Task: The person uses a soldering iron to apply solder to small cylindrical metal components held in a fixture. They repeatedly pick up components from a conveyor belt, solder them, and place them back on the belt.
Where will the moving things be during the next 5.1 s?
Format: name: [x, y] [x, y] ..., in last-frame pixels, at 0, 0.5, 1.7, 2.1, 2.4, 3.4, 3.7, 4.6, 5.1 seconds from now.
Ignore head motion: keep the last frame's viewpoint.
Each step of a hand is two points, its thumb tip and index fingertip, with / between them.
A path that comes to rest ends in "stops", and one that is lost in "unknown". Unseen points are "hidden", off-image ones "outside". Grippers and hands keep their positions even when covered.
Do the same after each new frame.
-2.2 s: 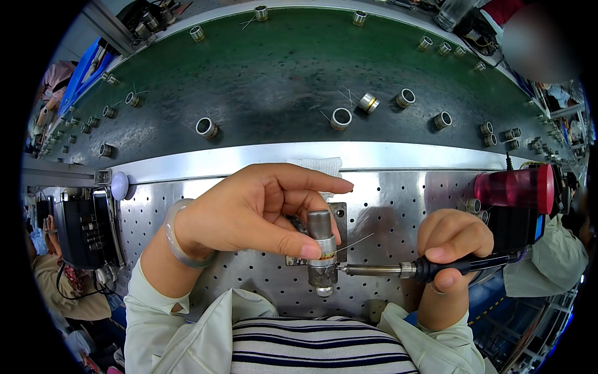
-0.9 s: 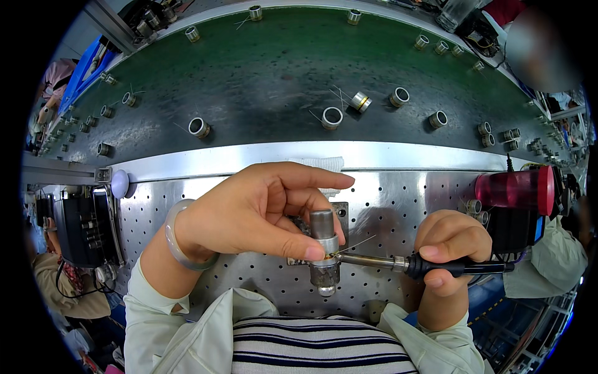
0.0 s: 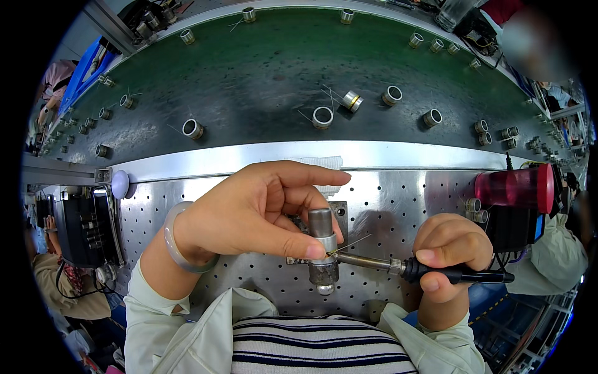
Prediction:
black-handled soldering iron: [419, 270] [422, 267] [441, 231] [446, 234] [437, 244] [424, 261] [423, 262] [427, 261] [429, 260]
small metal cylinder with wire leads: [323, 246] [325, 245] [138, 91] stops
small metal cylinder with wire leads: [321, 118] [321, 118] [321, 118] [308, 131] [329, 225] [343, 241] [343, 241] [347, 240] [348, 240]
left hand: [321, 255]/[344, 181] [323, 257]/[348, 180] [225, 88]/[213, 58] [314, 147]/[310, 127] [322, 227]/[334, 211] [324, 264]/[327, 242] [320, 267]/[322, 248] unknown
right hand: [409, 278]/[426, 258] [414, 279]/[429, 256] [455, 229]/[452, 216] [457, 230]/[456, 218] [445, 242]/[447, 228] [420, 266]/[431, 246] [415, 271]/[431, 248] unknown

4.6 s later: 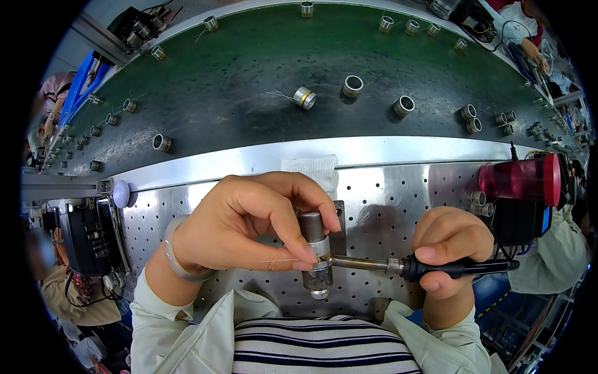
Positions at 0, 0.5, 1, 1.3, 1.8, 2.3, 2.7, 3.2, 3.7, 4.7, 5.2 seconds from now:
black-handled soldering iron: [417, 266] [419, 265] [427, 258] [431, 257] [427, 254] [425, 257] [426, 263] [431, 259] [460, 235] [462, 226] [462, 222]
small metal cylinder with wire leads: [317, 251] [319, 251] [323, 250] [321, 250] [326, 249] [329, 248] [330, 247] [337, 245] [252, 96] [136, 97] [136, 97]
small metal cylinder with wire leads: [305, 97] [305, 97] [305, 97] [305, 97] [305, 97] [305, 97] [305, 97] [305, 97] [305, 97] [297, 113] [358, 184]

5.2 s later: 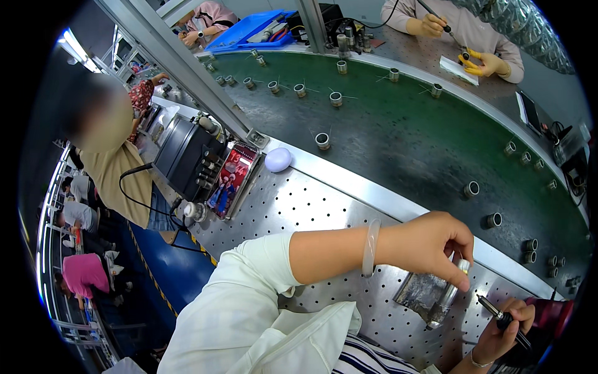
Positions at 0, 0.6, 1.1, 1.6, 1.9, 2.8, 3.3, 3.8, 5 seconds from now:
black-handled soldering iron: [505, 321] [503, 324] [494, 331] [488, 331] [485, 331] [485, 333] [484, 334] [494, 330] [487, 333]
small metal cylinder with wire leads: [461, 268] [452, 295] [447, 298] [452, 296] stops
left hand: [461, 290]/[463, 268] [448, 297]/[476, 263] [443, 299]/[466, 270] [445, 298]/[467, 274] [438, 301]/[454, 287] [438, 307]/[447, 296] [447, 300]/[473, 273] [441, 301]/[469, 264] [446, 302]/[470, 264]
right hand: [518, 321]/[514, 315] [516, 326]/[512, 318] [500, 333]/[504, 321] [488, 332]/[497, 321] [483, 333]/[494, 322] [477, 339]/[492, 325] [476, 340]/[491, 327] [492, 335]/[503, 321] [478, 342]/[494, 326]

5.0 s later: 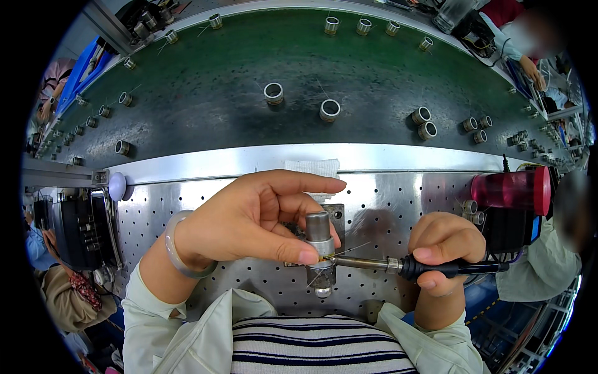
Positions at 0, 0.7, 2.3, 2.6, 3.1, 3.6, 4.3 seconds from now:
black-handled soldering iron: [415, 267] [417, 264] [426, 254] [427, 243] [430, 244] [417, 264] [417, 265]
small metal cylinder with wire leads: [321, 250] [325, 248] [127, 92] stops
small metal cylinder with wire leads: [273, 93] [273, 93] [273, 93] [273, 93] [318, 220] [322, 249] [324, 248]
left hand: [313, 259]/[338, 186] [321, 259]/[338, 185] [140, 89]/[128, 81] [246, 112]/[251, 70] [310, 224]/[327, 196] [313, 260]/[323, 236] [314, 273]/[318, 255]
right hand: [408, 282]/[420, 255] [414, 278]/[423, 251] [438, 261]/[435, 234] [440, 248]/[438, 230] [435, 249]/[439, 229] [414, 268]/[423, 248] [410, 274]/[423, 250]

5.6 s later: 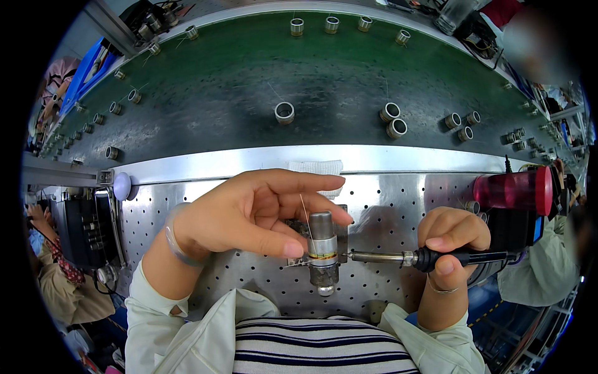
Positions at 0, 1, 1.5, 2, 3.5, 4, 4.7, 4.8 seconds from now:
black-handled soldering iron: [427, 259] [420, 262] [423, 264] [423, 264] [448, 241] [447, 243] [457, 229] [459, 231]
small metal cylinder with wire leads: [322, 250] [328, 249] [330, 247] [334, 246] [344, 238] [145, 86] stops
small metal cylinder with wire leads: [389, 112] [389, 112] [389, 112] [389, 112] [389, 112] [389, 112] [370, 108] [357, 104]
left hand: [307, 253]/[339, 179] [318, 254]/[339, 183] [323, 255]/[344, 183] [327, 255]/[344, 183] [333, 245]/[360, 171] [156, 89]/[147, 72] [355, 120]/[370, 98] [347, 119]/[352, 102]
right hand: [428, 266]/[436, 243] [417, 271]/[426, 249] [419, 276]/[429, 250] [417, 278]/[429, 252] [461, 244]/[459, 224] [466, 243]/[456, 227] [467, 222]/[462, 214] [468, 225]/[465, 217]

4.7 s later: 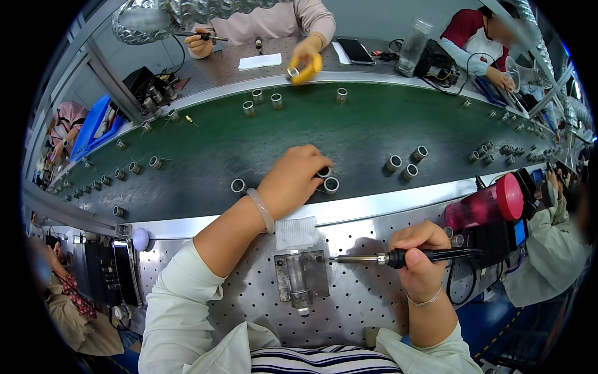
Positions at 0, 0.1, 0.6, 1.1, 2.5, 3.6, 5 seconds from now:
black-handled soldering iron: [400, 258] [402, 259] [393, 267] [387, 277] [378, 283] [387, 277] [388, 278]
small metal cylinder with wire leads: [323, 172] [311, 171] [299, 268] [302, 278] [308, 277] [310, 280] [314, 278]
left hand: [319, 181]/[328, 161] [312, 182]/[314, 167] [289, 280]/[318, 251] [290, 280]/[316, 223] [296, 292]/[299, 278] [301, 286]/[323, 233] [310, 282]/[325, 232]
right hand: [407, 251]/[405, 245] [409, 254]/[408, 248] [400, 263]/[402, 254] [389, 277]/[392, 265] [376, 292]/[380, 273] [391, 284]/[391, 265] [386, 288]/[390, 268]

